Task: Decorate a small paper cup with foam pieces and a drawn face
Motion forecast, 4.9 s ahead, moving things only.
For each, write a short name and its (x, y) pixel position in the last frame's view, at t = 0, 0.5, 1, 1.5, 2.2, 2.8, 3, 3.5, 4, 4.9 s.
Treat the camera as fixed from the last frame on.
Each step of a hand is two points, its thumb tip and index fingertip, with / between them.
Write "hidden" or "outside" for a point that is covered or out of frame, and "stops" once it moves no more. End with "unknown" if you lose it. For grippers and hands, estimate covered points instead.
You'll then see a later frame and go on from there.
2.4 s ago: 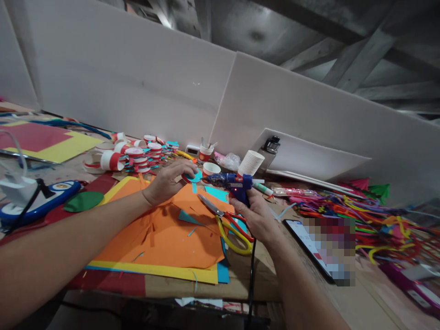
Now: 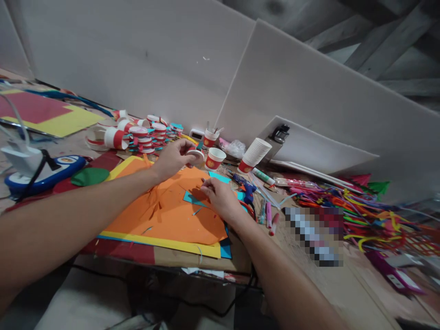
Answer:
small cut-down paper cup with teal foam pieces: (195, 158) (196, 159) (200, 163) (205, 162) (210, 172) (210, 173) stops
left hand: (201, 158)/(196, 151) (201, 159)/(197, 152) (207, 166)/(202, 159) (205, 165)/(204, 161) (209, 172)/(209, 172) (207, 172)/(210, 172) (206, 172)/(210, 172) (207, 172)/(210, 172) (206, 173)/(210, 173) (212, 175)/(208, 169)
right hand: (202, 187)/(202, 191) (202, 189)/(201, 194) (207, 184)/(204, 185) (220, 177)/(219, 176) (223, 175)/(219, 172) (220, 179)/(213, 176) (220, 180)/(212, 177) (220, 180)/(212, 174) (218, 181)/(212, 175) (214, 179)/(226, 161)

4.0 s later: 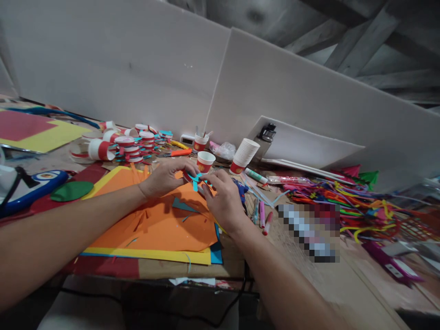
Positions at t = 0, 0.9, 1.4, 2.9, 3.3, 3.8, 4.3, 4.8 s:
right hand: (204, 184)/(198, 179) (200, 183)/(212, 163) (202, 181)/(212, 167) (206, 176)/(218, 163) (205, 179)/(213, 166) (204, 179)/(211, 169) stops

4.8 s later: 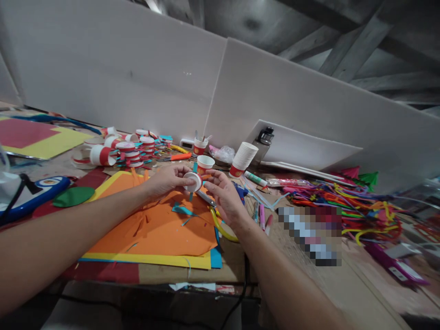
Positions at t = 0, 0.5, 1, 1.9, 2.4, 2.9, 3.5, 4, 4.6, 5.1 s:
small cut-down paper cup with teal foam pieces: (192, 182) (193, 182) (193, 181) (193, 182) (191, 182) (186, 170) (179, 165) stops
left hand: (196, 181)/(195, 178) (197, 182)/(195, 179) (198, 181)/(195, 178) (194, 185)/(197, 184) (194, 185)/(198, 183) (191, 173)/(191, 172) (186, 165)/(184, 161) stops
right hand: (204, 183)/(208, 173) (203, 185)/(208, 173) (208, 181)/(208, 171) (213, 183)/(206, 168) (219, 173)/(221, 172) (234, 169)/(233, 183) (190, 201)/(183, 200) (167, 236)/(180, 243) (165, 248)/(161, 250) (180, 239)/(176, 242)

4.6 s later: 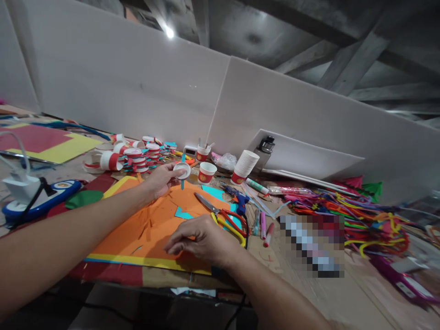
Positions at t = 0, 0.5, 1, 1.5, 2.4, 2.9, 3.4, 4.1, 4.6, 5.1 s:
right hand: (168, 252)/(164, 254) (183, 243)/(179, 246) (164, 257)/(173, 252) (160, 282)/(162, 273) (169, 250)/(160, 259) (164, 258)/(156, 265) (156, 283)/(178, 274) (200, 198)/(197, 199) (190, 211)/(185, 209) (190, 211)/(186, 211)

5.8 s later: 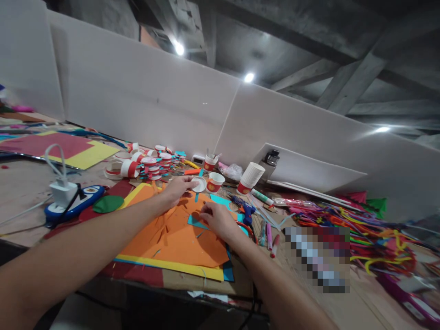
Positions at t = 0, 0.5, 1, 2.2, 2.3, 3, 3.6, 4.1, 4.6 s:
blue hot glue gun: (246, 209) (246, 209) (246, 209) (245, 204) (255, 201) (234, 191) (232, 192) (231, 192) (243, 192)
left hand: (202, 182)/(199, 183) (202, 184)/(198, 185) (203, 185)/(198, 184) (199, 185)/(203, 187) (198, 186)/(203, 187) (194, 182)/(198, 183) stops
right hand: (201, 215)/(201, 218) (200, 214)/(199, 215) (203, 210)/(201, 212) (244, 208)/(245, 207) (246, 205)/(247, 204) (230, 204)/(228, 192) (228, 204)/(228, 190) (228, 205)/(227, 190) (240, 203)/(237, 201)

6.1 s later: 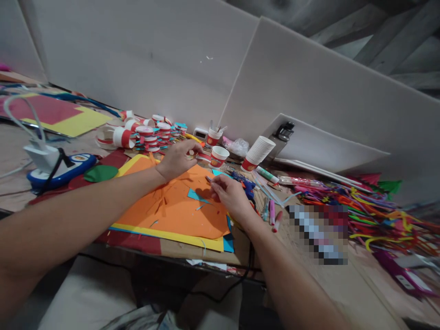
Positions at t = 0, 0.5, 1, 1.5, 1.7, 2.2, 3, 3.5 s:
small cut-down paper cup with teal foam pieces: (201, 157) (208, 168) (213, 172) (213, 171) (212, 172) (212, 172) (211, 166) (212, 170)
small teal foam strip: hidden (234, 174) (219, 175) (216, 172) (215, 172) (215, 172) hidden hidden
left hand: (198, 157)/(201, 154) (204, 163)/(207, 166) (209, 169)/(210, 174) (208, 169)/(210, 172) (207, 169)/(210, 172) (207, 170)/(210, 173) (213, 168)/(213, 159) (214, 172)/(217, 167)
right hand: (211, 184)/(210, 188) (237, 169)/(238, 166) (224, 174)/(223, 174) (220, 177)/(217, 177) (219, 177)/(217, 177) (218, 179)/(216, 180) (219, 175)/(230, 162) (227, 167)/(226, 165)

